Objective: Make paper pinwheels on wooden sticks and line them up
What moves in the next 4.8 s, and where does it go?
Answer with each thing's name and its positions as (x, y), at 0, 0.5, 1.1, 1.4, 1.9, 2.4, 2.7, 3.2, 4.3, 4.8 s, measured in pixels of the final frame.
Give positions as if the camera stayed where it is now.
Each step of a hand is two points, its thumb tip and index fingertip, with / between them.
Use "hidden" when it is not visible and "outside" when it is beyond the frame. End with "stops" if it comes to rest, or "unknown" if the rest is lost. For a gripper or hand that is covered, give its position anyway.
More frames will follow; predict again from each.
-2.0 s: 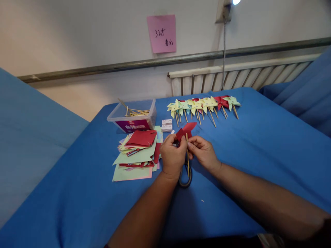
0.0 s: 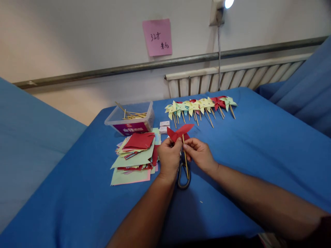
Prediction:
red paper pinwheel head: (180, 134) (181, 134) (174, 135) (173, 135) (174, 134) (180, 134) stops
wooden stick: (185, 156) (186, 156) (192, 143) (191, 174) (181, 164) (186, 159) stops
left hand: (181, 138)/(180, 142) (182, 139)/(182, 141) (176, 136)/(174, 141) (173, 135)/(171, 142) (176, 137)/(173, 143) (182, 139)/(181, 141) (182, 139)/(181, 142) (180, 140)/(179, 142) stops
right hand: (182, 145)/(184, 147) (182, 144)/(185, 147) (197, 134)/(198, 137) (182, 164)/(175, 164) (179, 154)/(183, 145) (183, 145)/(182, 147) stops

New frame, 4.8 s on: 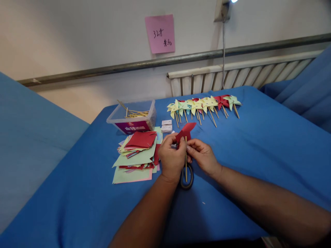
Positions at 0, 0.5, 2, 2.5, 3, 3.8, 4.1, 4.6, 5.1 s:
left hand: (181, 139)/(182, 140) (182, 139)/(182, 140) (184, 140)/(185, 142) (187, 140)/(185, 142) (189, 139)/(187, 141) (189, 138)/(187, 141) (187, 138)/(185, 141) (192, 139)/(189, 138) (195, 140)/(192, 137)
right hand: (186, 147)/(185, 148) (186, 147)/(186, 148) (185, 145)/(187, 148) (185, 144)/(187, 148) (186, 145)/(188, 148) (186, 145)/(187, 149) (186, 145)/(186, 147) (193, 139)/(192, 138) (194, 135)/(196, 128)

